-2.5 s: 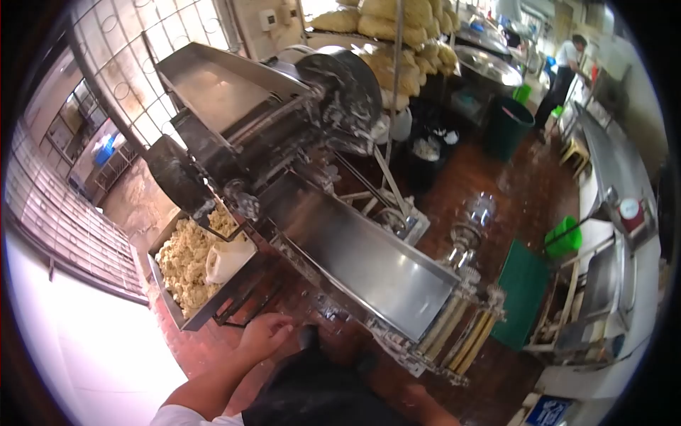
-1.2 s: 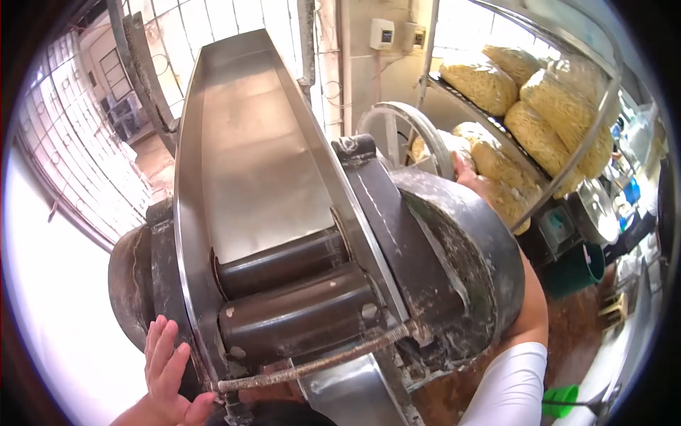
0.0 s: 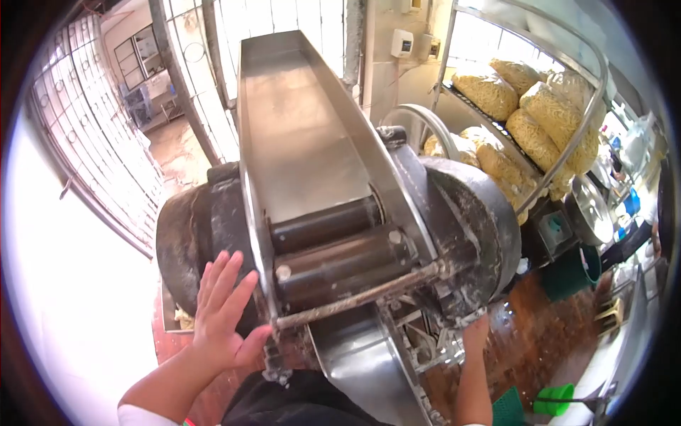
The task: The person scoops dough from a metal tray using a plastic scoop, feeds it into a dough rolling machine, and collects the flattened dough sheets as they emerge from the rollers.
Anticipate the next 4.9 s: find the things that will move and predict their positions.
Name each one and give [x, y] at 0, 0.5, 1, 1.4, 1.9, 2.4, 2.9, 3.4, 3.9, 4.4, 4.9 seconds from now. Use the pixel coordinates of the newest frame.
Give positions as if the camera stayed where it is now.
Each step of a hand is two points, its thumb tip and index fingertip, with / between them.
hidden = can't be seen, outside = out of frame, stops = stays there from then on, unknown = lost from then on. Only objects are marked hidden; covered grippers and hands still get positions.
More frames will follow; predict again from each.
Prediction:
left hand: [267, 326]/[250, 275] [195, 341]/[172, 283] [174, 311]/[173, 305] [180, 293]/[182, 290] [197, 291]/[201, 277] [205, 291]/[206, 280] [201, 300]/[200, 295] [196, 303]/[189, 307] [219, 303]/[214, 294] [210, 298]/[201, 291] [221, 288]/[222, 286]
right hand: [471, 314]/[473, 305] [350, 395]/[354, 387] [224, 351]/[229, 350] [225, 288]/[227, 295] [228, 276]/[226, 283] [211, 299]/[223, 302] [212, 302]/[226, 303] [212, 304]/[226, 305] [215, 303]/[229, 303] [216, 302]/[231, 303] [220, 303]/[235, 303]

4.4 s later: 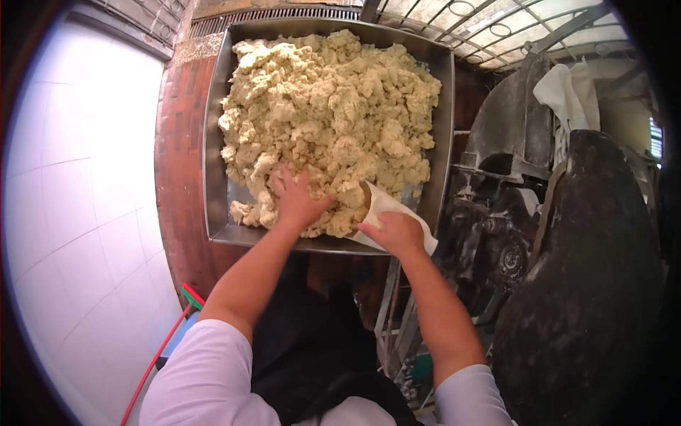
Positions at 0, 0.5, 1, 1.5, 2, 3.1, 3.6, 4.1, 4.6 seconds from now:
white plastic jug scoop: [392, 216] [396, 215] [395, 212] [381, 236] hidden hidden hidden [439, 246] [434, 205]
scoopful of crumbly dough: hidden [354, 212] [363, 204] [374, 224] outside hidden hidden hidden hidden
left hand: [326, 195]/[304, 172] [354, 180]/[348, 170] [365, 213]/[355, 205] [309, 184]/[317, 185] [259, 152]/[281, 160] [284, 248]/[281, 246] [258, 229]/[249, 230] [264, 204]/[264, 213] [273, 192]/[274, 194]
right hand: [363, 229]/[385, 231] [369, 232]/[391, 232] [365, 224]/[387, 231] [394, 252]/[404, 261] unknown

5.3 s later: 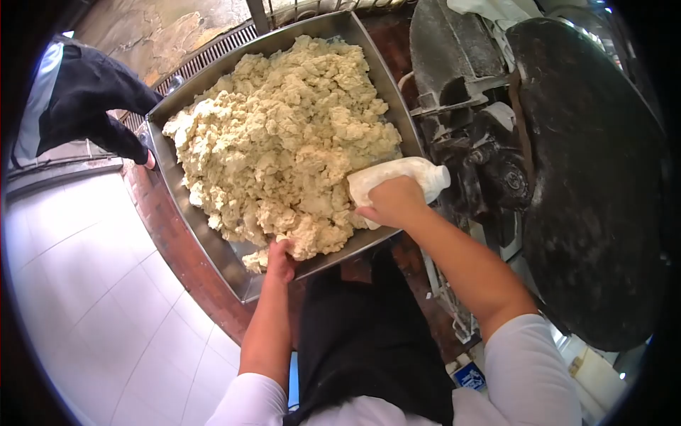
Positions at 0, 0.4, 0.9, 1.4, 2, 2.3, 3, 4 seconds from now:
white plastic jug scoop: [396, 181] [398, 181] [410, 191] [411, 186] [405, 188] [409, 188] [438, 304] hidden
heap of crumbly dough: hidden hidden hidden [344, 182] [353, 191] [359, 186] [401, 248] hidden
left hand: [291, 241]/[291, 230] [321, 230]/[317, 226] [313, 209]/[306, 207] [367, 194]/[361, 199] [341, 186]/[330, 191] [357, 185]/[350, 191] [217, 214]/[234, 202] unknown
right hand: [363, 214]/[384, 205] [365, 205]/[383, 201] [380, 204]/[394, 206] [372, 188]/[388, 193] [370, 205]/[388, 207] [372, 197]/[394, 203] [460, 265]/[448, 274] unknown

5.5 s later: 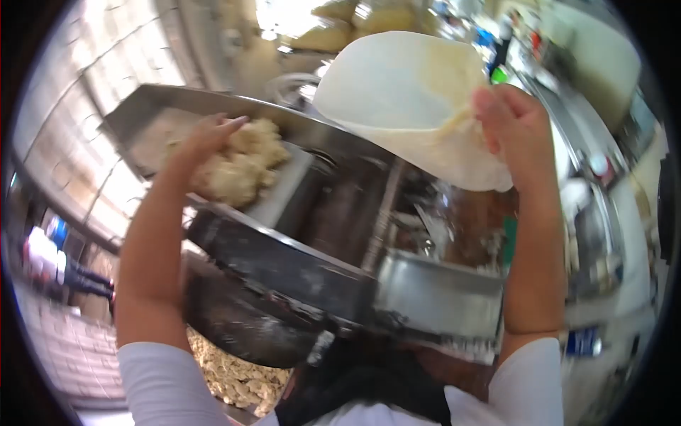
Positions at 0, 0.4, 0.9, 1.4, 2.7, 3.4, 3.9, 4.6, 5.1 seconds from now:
white plastic jug scoop: [413, 106] [518, 299] [528, 303] [528, 303] [468, 286] [418, 290] [416, 292] [401, 286] [396, 288]
heap of crumbly dough: [239, 162] [218, 165] [237, 167] [238, 168] [239, 166] [249, 162] [239, 157] [239, 163] [239, 163]
left hand: [240, 122]/[230, 125] [236, 137]/[231, 129] [280, 157]/[257, 140] [290, 155]/[268, 142] [276, 155]/[284, 146] [305, 150]/[305, 142] [274, 182]/[279, 168] [417, 379]/[410, 332] [417, 400]/[424, 380]
right hand: [471, 93]/[478, 122] [524, 296]/[522, 311] [547, 278]/[548, 283] [533, 285]/[536, 288] [486, 301]/[488, 292] [440, 302]/[441, 291] [443, 305]/[444, 293] [435, 307]/[436, 299] [470, 339]/[471, 337]

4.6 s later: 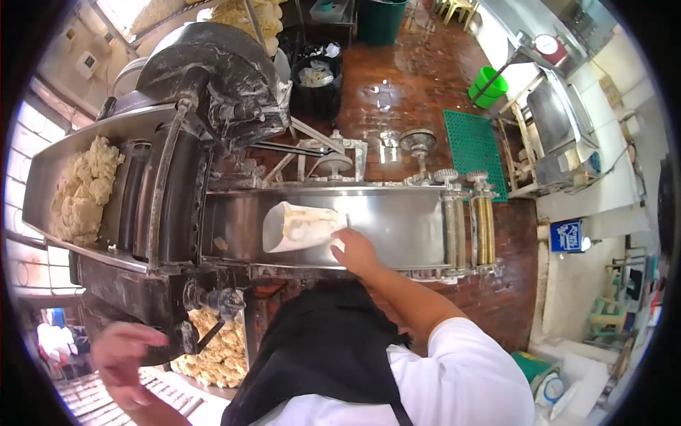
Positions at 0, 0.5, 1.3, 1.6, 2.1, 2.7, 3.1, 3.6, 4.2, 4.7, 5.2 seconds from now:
brass noodle cutter roller unit: [483, 229] [483, 229] [483, 229] [484, 228] [503, 232] [405, 241] [388, 241] [380, 240] stops
dull steel noodle cutter roller unit: [454, 229] [454, 229] [454, 229] [454, 229] [454, 229] [454, 229] [454, 229] [454, 229] [454, 229] [481, 229] [432, 238]
left hand: [148, 402]/[141, 351] [274, 395]/[283, 370] [330, 337]/[317, 335] [331, 342]/[319, 342] [321, 349]/[321, 346] [301, 363]/[302, 364] [286, 359]/[285, 358] [321, 307]/[319, 308] [343, 310]/[337, 312] [326, 317]/[323, 323] [380, 277]/[360, 258]
right hand: [334, 248]/[336, 236] [391, 280]/[395, 275] [494, 210]/[487, 224] [493, 204]/[481, 215] [512, 204]/[496, 208] [420, 208]/[401, 214] [403, 210]/[387, 221] [472, 207]/[469, 212] [466, 204]/[450, 215] [494, 198]/[476, 205] [444, 206]/[426, 216]

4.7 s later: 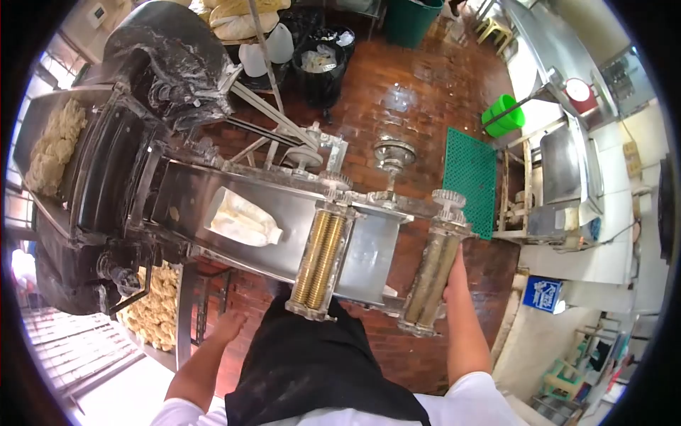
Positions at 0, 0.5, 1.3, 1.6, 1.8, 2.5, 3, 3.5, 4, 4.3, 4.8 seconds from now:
dull steel noodle cutter roller unit: [432, 277] [370, 270] [361, 269] stops
left hand: [245, 316]/[243, 320] [293, 297]/[280, 271] [281, 303]/[265, 280] [241, 301]/[238, 292] [233, 318]/[234, 320] [234, 327]/[236, 331] [238, 330]/[240, 333] [231, 333]/[235, 332] [238, 326]/[240, 329] [241, 339]/[243, 338] [236, 334]/[237, 337]
right hand: [460, 245]/[437, 247] [397, 238]/[375, 242] [411, 249]/[396, 255] [527, 280]/[519, 283] [557, 304]/[549, 303] [466, 324]/[463, 335] [448, 336]/[449, 341] [438, 333]/[439, 335] [471, 331]/[470, 331] [521, 306]/[525, 301] [573, 296]/[566, 288]

